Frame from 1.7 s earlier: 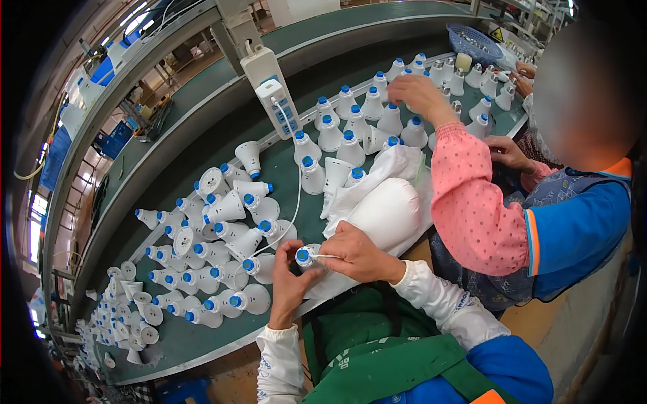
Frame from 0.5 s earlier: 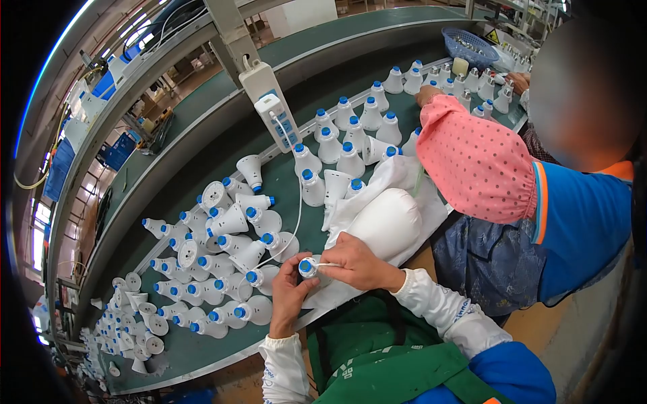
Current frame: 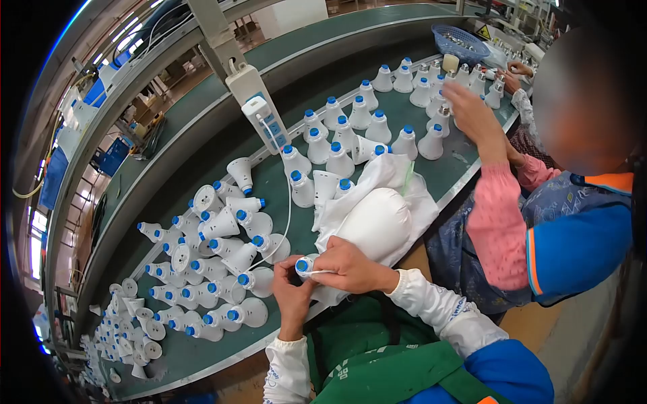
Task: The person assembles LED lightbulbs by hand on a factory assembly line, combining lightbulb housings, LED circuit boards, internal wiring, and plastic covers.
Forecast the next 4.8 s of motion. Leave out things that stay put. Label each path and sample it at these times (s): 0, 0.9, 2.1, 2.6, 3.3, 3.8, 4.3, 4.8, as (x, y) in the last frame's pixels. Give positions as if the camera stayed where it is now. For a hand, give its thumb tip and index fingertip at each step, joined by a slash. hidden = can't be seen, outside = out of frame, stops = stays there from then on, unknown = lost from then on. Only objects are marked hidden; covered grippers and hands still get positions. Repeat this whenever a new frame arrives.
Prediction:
white bulb housing with blue cap: (306, 266) (375, 138) (415, 116) stops
white bulb housing with blue cap: (368, 96) (368, 96) hidden (294, 104) (292, 277) (298, 272) stops
left hand: (319, 274)/(300, 259) (382, 145)/(364, 120) unknown

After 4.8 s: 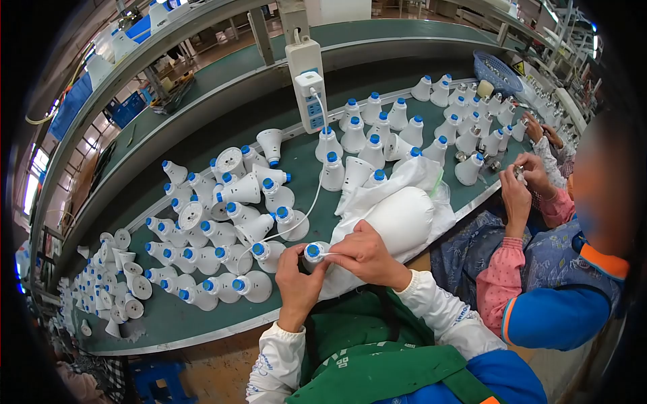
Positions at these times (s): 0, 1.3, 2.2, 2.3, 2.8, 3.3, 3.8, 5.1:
white bulb housing with blue cap: (316, 252) (322, 249) (324, 247) (324, 247) (325, 245) (326, 245) (324, 246) (432, 117)
left hand: (327, 260)/(307, 248) (328, 268)/(315, 239) (330, 265)/(320, 238) (329, 265)/(320, 236) (327, 264)/(319, 235) (332, 262)/(323, 235) (330, 260)/(324, 236) (429, 118)/(426, 101)
right hand: (329, 259)/(333, 258) (334, 254)/(340, 256) (338, 252)/(343, 254) (339, 253)/(341, 254) (341, 253)/(341, 253) (339, 252)/(343, 254) (338, 253)/(342, 253) (347, 261)/(349, 257)

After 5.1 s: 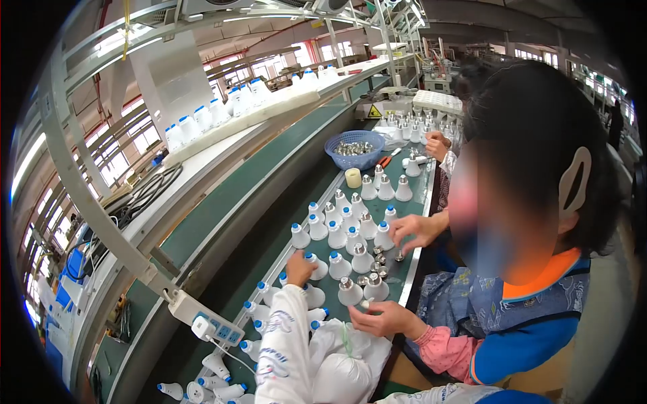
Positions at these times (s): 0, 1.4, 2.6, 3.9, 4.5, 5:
white glue piping bag: (342, 379) (334, 384) (333, 385) (331, 391) stops
white bulb housing with blue cap: (268, 373) (268, 373) (268, 373) outside stops
left hand: (315, 266)/(304, 251) outside outside outside stops

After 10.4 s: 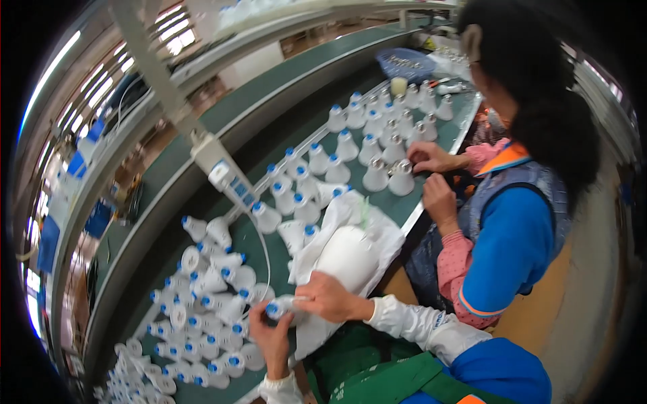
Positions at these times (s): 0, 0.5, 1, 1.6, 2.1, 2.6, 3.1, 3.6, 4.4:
white glue piping bag: (346, 261) (346, 264) (341, 265) (338, 260) (322, 264) (319, 272) (331, 264) (339, 263) (339, 263)
white bulb housing with blue cap: (279, 307) (322, 176) (330, 127) hidden hidden hidden hidden hidden hidden
white bulb housing with blue cap: (194, 228) (194, 228) (194, 228) (194, 228) (184, 214) (129, 385) hidden hidden hidden
white bulb housing with blue cap: (265, 217) (265, 217) (265, 217) (265, 217) (265, 217) (265, 217) (265, 217) (266, 216) (266, 233)
left hand: (289, 316)/(269, 305) (326, 175)/(309, 159) (334, 126)/(322, 118) (222, 218)/(215, 210) (179, 224)/(173, 211) (132, 380)/(122, 380) (115, 317)/(101, 310) (286, 217)/(272, 205) (267, 244)/(254, 221)
right hand: (296, 305)/(307, 304) (296, 316)/(307, 315) (299, 316)/(311, 315) (297, 318)/(305, 313) (297, 317)/(299, 314) (293, 317)/(300, 314) (295, 316)/(304, 312) (294, 319)/(298, 315) (293, 318)/(298, 315)

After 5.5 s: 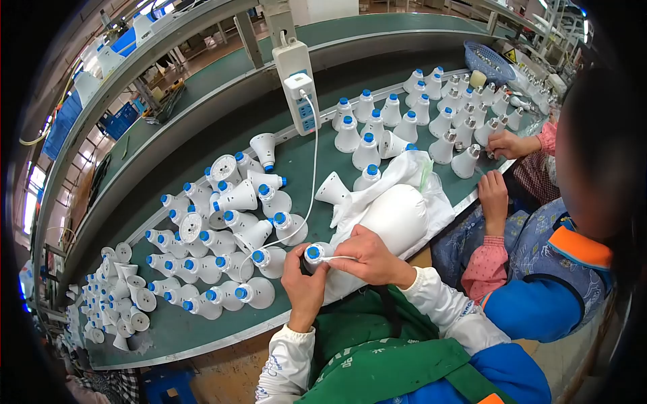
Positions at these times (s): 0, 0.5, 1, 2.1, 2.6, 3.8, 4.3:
left hand: (325, 262)/(309, 247) (328, 262)/(312, 244) (332, 267)/(315, 243) (330, 266)/(314, 239) stops

